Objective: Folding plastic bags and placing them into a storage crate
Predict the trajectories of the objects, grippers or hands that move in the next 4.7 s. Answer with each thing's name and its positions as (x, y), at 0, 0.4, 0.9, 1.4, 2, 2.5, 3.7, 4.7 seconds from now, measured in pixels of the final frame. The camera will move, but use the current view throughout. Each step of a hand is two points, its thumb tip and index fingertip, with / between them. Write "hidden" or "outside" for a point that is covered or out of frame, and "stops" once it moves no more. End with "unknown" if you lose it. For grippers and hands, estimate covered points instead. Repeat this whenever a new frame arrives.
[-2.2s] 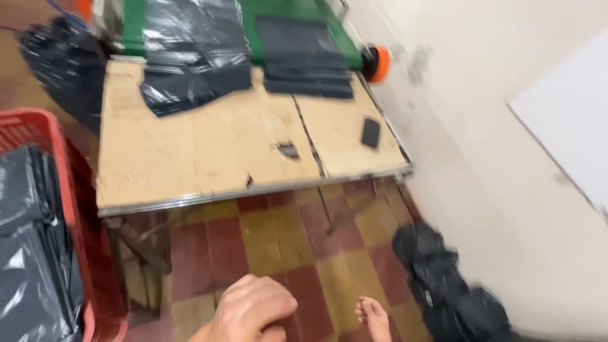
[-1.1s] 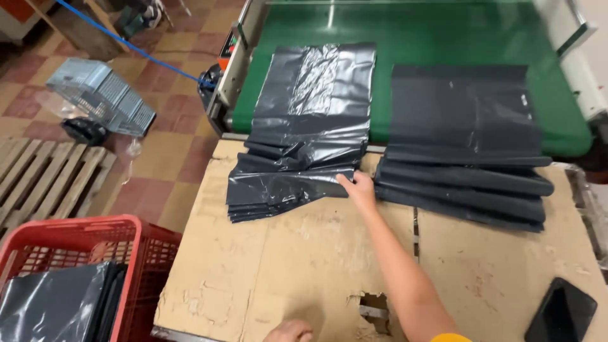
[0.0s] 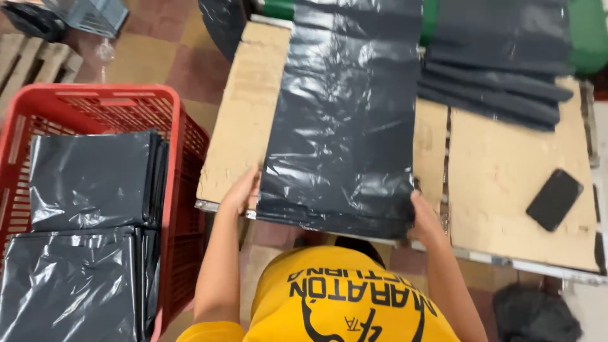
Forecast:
glossy black plastic bag stack: (347, 109) (347, 131) (357, 189) (395, 90) (384, 79) (387, 78) (355, 137) (319, 165)
left hand: (260, 160)/(264, 169) (271, 190)/(265, 181) (189, 279)/(201, 250) (278, 60)/(279, 55) (322, 55)/(317, 24) (322, 54)/(347, 78) (307, 171)/(291, 132) (285, 148)/(271, 150)
right hand: (408, 216)/(415, 195) (409, 215)/(417, 191) (522, 310)/(503, 303) (485, 88)/(477, 87) (420, 49)/(431, 49) (429, 75)/(433, 70) (390, 138)/(415, 118) (415, 177)/(417, 175)

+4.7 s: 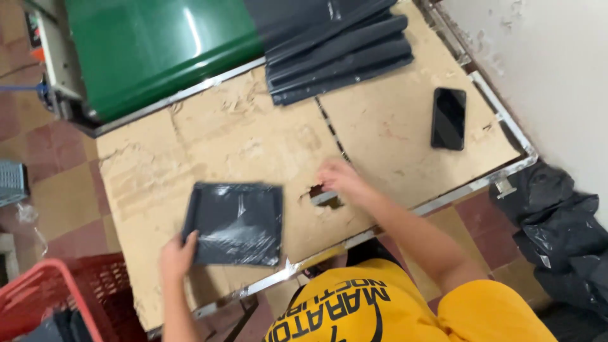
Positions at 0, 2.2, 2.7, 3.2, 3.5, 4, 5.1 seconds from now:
glossy black plastic bag stack: (236, 224) (206, 232) stops
matte black plastic bag stack: (333, 43) (445, 229) (361, 118) (353, 109) (350, 110) (365, 144) (370, 158)
left hand: (196, 233)/(189, 240) outside (271, 85)/(267, 77) (282, 89)/(267, 76) (314, 108)/(323, 112) (267, 150)/(283, 149) (354, 228)/(342, 229)
right hand: (319, 174)/(321, 168) (602, 225)/(582, 214) (422, 69)/(436, 82) (378, 50)/(378, 23) (375, 63)/(373, 54) (439, 172)/(422, 165) (359, 231)/(348, 205)

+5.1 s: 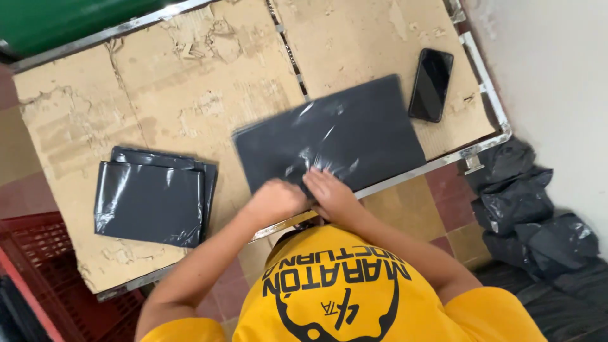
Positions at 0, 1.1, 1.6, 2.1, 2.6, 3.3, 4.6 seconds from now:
glossy black plastic bag stack: (155, 198) (155, 198) (143, 206) (155, 182) (143, 212) (163, 180) (13, 274)
matte black plastic bag stack: (330, 143) (359, 158) (325, 153) (294, 156) (157, 175) (130, 204) outside
left hand: (306, 205)/(293, 205) (330, 139)/(325, 131) (90, 213)/(80, 211) (79, 188)/(75, 191) (36, 222)/(63, 209) (95, 181)/(78, 179) outside
right hand: (311, 207)/(304, 180) (390, 152)/(402, 120) (348, 133)/(357, 134) (320, 149)/(321, 143) (166, 140)/(161, 136) (166, 269)/(138, 253) outside

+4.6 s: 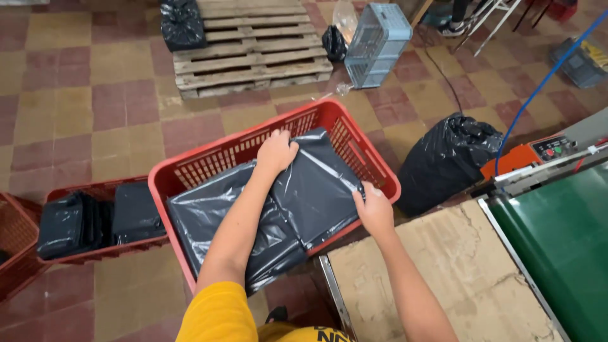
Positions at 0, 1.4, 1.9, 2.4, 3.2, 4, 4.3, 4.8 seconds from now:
matte black plastic bag stack: (313, 187) (311, 168) (318, 165) (305, 163) (305, 163) (305, 163) hidden hidden
left hand: (294, 144)/(288, 140) (312, 133)/(292, 130) (316, 130)/(295, 126) (239, 153)/(219, 154) (226, 156)/(207, 145) (481, 191)/(477, 180) (506, 162)/(506, 146) (530, 143)/(523, 128)
right hand: (353, 192)/(361, 181) (280, 221)/(297, 179) (284, 217)/(301, 176) (243, 272)/(238, 235) (407, 307)/(404, 298) (489, 273)/(510, 279) (495, 275)/(519, 279) (495, 282)/(526, 286)

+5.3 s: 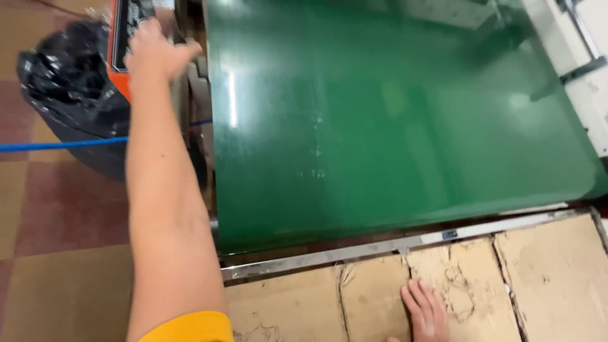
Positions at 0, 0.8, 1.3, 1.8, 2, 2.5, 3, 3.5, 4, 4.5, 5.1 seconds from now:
glossy black plastic bag stack: outside outside outside outside outside hidden hidden hidden hidden hidden (359, 231)
matte black plastic bag stack: outside outside outside outside outside hidden hidden hidden hidden hidden (521, 221)
left hand: (198, 47)/(156, 26) (206, 100)/(161, 75) (364, 340)/(347, 307) outside outside outside outside outside outside outside/(363, 322) (334, 314)/(334, 291)
right hand: (389, 339)/(406, 289) (392, 329)/(407, 294) (393, 314)/(406, 287) outside/(408, 330) outside outside outside outside outside/(535, 340) (529, 289)/(502, 282) (514, 261)/(487, 262)

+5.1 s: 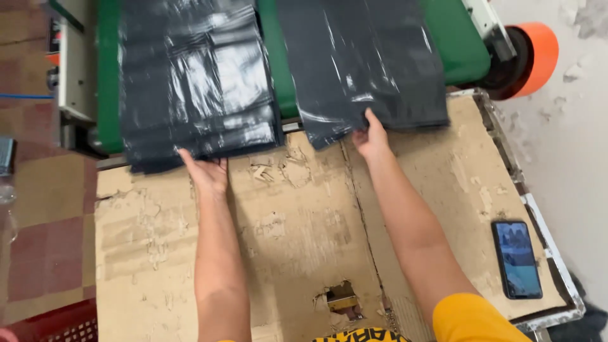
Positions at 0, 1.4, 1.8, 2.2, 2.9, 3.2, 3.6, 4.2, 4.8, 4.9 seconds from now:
glossy black plastic bag stack: (198, 81) (229, 281) (224, 277) (184, 271) outside (191, 322) (242, 222) (217, 236) (226, 302) (226, 304)
matte black plastic bag stack: (366, 62) (376, 135) stops
left hand: (180, 145)/(201, 142) outside outside outside unknown
right hand: (371, 105)/(362, 118) (328, 310)/(327, 300) (327, 319)/(326, 306) outside outside (304, 243)/(333, 246) (284, 136)/(296, 134) (257, 167)/(261, 161) (321, 325)/(305, 304) (304, 338)/(292, 307)

